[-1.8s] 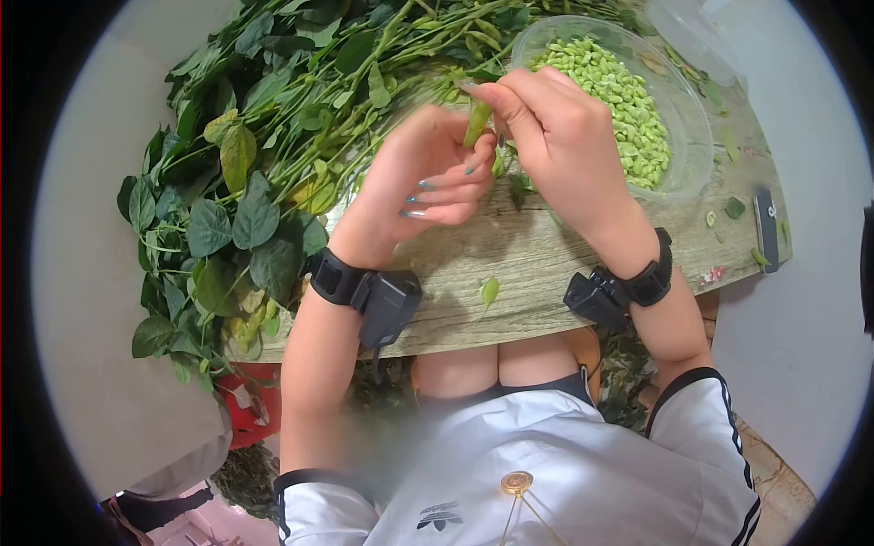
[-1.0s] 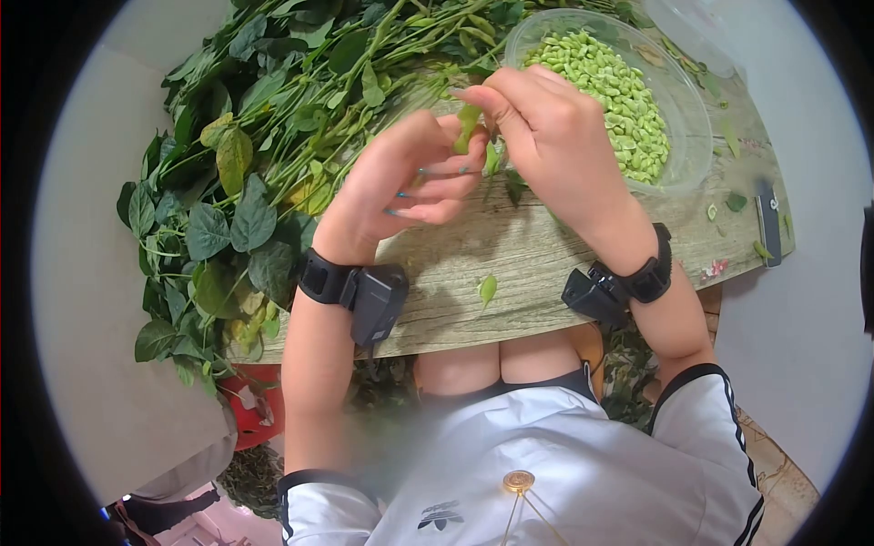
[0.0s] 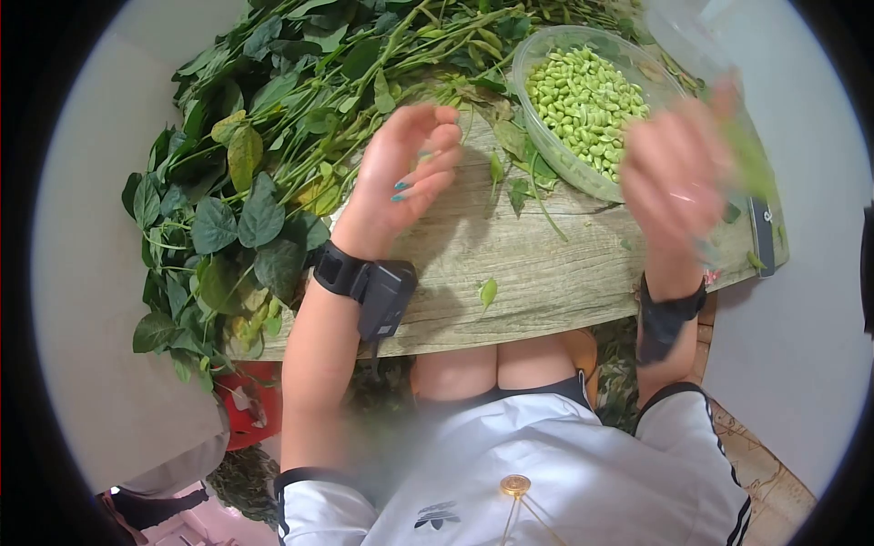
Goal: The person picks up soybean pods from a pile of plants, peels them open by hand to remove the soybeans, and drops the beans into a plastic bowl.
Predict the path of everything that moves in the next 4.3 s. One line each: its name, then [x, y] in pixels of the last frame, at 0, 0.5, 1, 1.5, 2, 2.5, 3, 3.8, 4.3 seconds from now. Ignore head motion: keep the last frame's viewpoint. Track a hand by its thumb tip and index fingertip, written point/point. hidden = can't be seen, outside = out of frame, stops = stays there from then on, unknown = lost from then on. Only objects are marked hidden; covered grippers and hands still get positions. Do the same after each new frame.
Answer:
green soybean pod: hidden hidden hidden hidden hidden hidden hidden [468, 110] [497, 65]
left hand: [427, 106]/[449, 117] [530, 11]/[583, 40] outside [456, 62]/[443, 34] [459, 49]/[452, 46] [454, 52]/[438, 44] [463, 45]/[450, 52] [443, 96]/[457, 155] [456, 127]/[490, 158]
right hand: [717, 90]/[719, 169] [727, 121]/[704, 196] [735, 132]/[718, 201] [478, 208]/[464, 181] [687, 359]/[696, 344] [524, 12]/outside [494, 40]/[507, 42] [477, 123]/[462, 95] [510, 88]/[494, 65]

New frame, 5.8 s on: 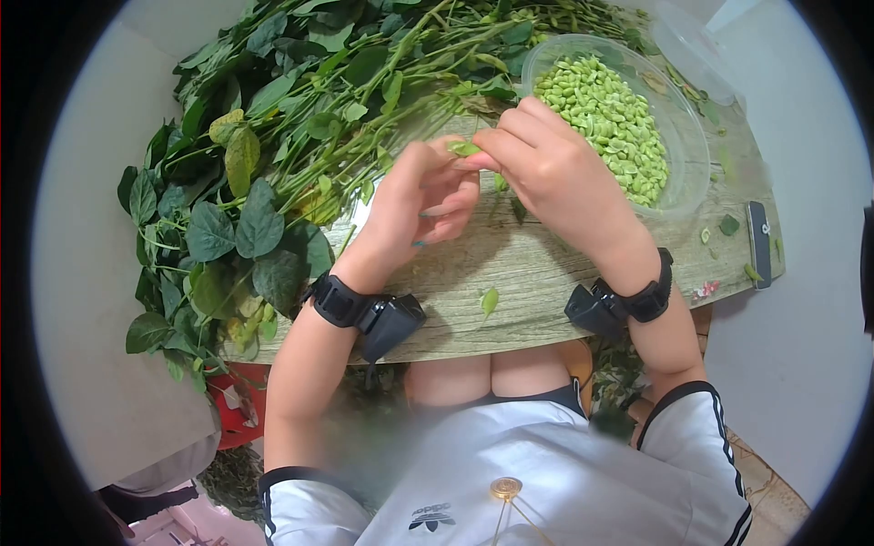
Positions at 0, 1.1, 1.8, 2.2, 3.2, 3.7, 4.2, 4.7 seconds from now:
green soybean pod: [464, 149] [479, 143] [465, 159] [786, 156] hidden hidden hidden hidden
left hand: [445, 149]/[479, 169] [477, 145]/[491, 190] [458, 159]/[463, 190] [455, 153]/[467, 177] [478, 68]/[489, 49] [462, 91]/[479, 72] [460, 106]/[472, 102] [458, 51]/[458, 57]
right hand: [496, 167]/[491, 153] [501, 120]/[469, 77] [478, 163]/[426, 105] [673, 109]/[607, 41] [632, 87]/[551, 230] [471, 125]/[509, 90] [455, 118]/[479, 133] [503, 64]/[501, 136]

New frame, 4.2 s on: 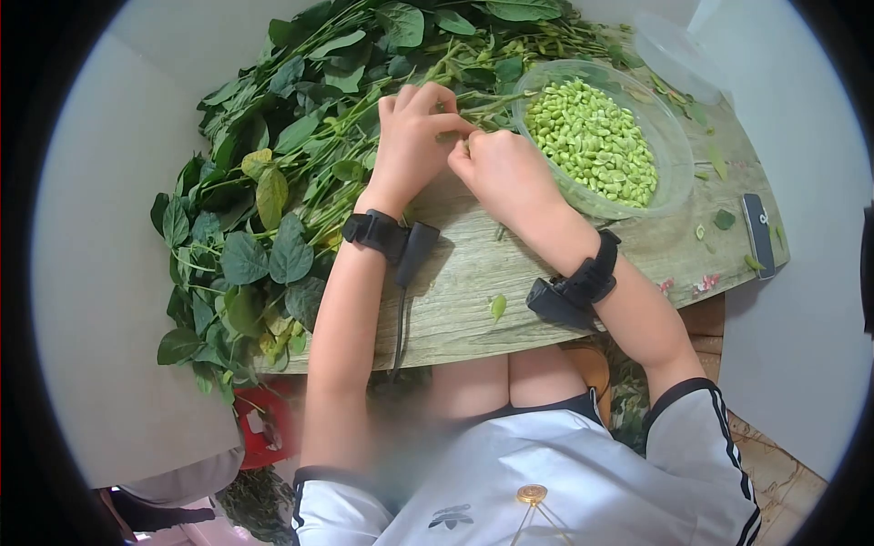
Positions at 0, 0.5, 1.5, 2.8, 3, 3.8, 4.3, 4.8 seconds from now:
green soybean pod: hidden [464, 118] [486, 168] [477, 168] [476, 164] [483, 171] [487, 187] [476, 181]
left hand: [461, 139]/[470, 134] [451, 94]/[453, 97] [459, 154]/[488, 189] [460, 167]/[482, 184] [460, 163]/[483, 181] [473, 160]/[479, 182] [483, 183]/[500, 194] [431, 168]/[448, 177]
right hand: [456, 150]/[478, 161] [485, 103]/[491, 162] [483, 192]/[465, 130] [495, 183]/[508, 174] [495, 175]/[506, 171] [493, 161]/[483, 198] [488, 166]/[483, 206] [513, 155]/[485, 191]

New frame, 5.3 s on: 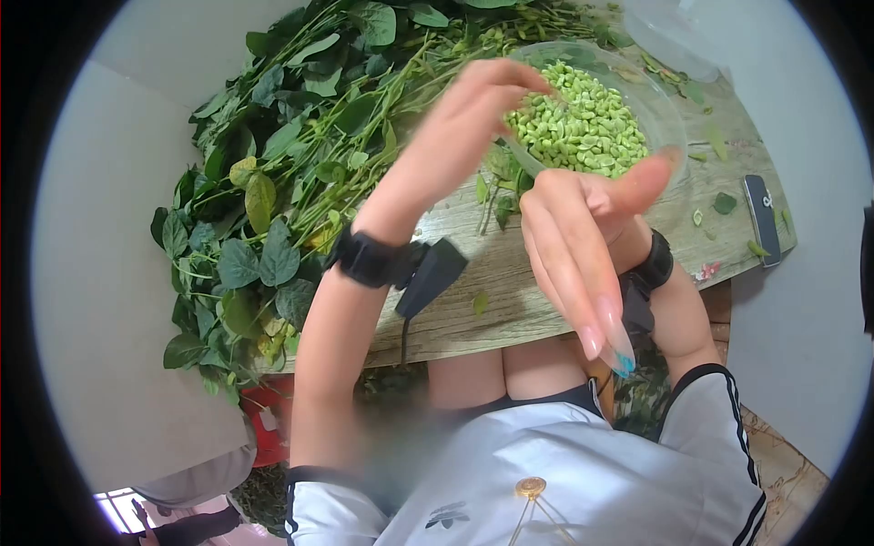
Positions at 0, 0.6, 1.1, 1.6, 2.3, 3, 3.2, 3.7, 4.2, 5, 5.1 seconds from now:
green soybean pod: hidden hidden hidden hidden [444, 99] [479, 149] [452, 187] [446, 178] [443, 183] stops
left hand: [516, 89]/[540, 90] [426, 89]/[458, 79] [420, 84]/[411, 75] [406, 80]/[397, 68] [421, 89]/[410, 80] [436, 183]/[454, 217] [429, 175]/[441, 214] [425, 166]/[437, 225] [421, 176]/[442, 214] [430, 181]/[464, 195] [435, 186]/[461, 201]
right hand: [667, 142]/[609, 318] [567, 150]/[512, 301] [440, 172]/[435, 155] [439, 83]/[444, 80] [450, 114]/[463, 104] [453, 178]/[453, 173] [454, 197]/[466, 176] [455, 197]/[451, 165] [456, 198]/[460, 185] [463, 195]/[462, 191] [453, 186]/[461, 195]

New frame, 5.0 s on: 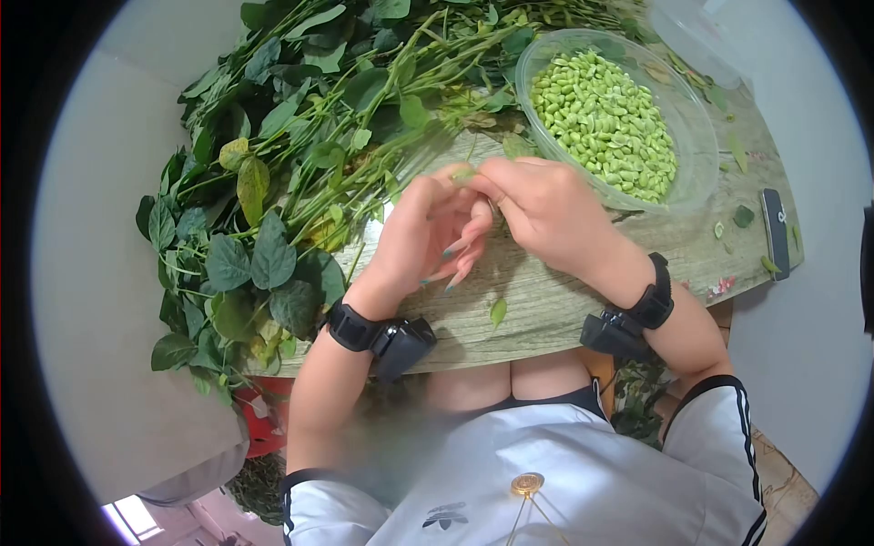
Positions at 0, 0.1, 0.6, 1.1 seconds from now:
green soybean pod: [463, 175] [463, 178] [475, 154] hidden
left hand: [455, 177]/[491, 195] [459, 183]/[487, 201] [465, 168]/[473, 203] [411, 138]/[432, 180]
right hand: [490, 195]/[489, 190] [482, 184]/[489, 194] [487, 161]/[483, 194] [702, 116]/[704, 268]

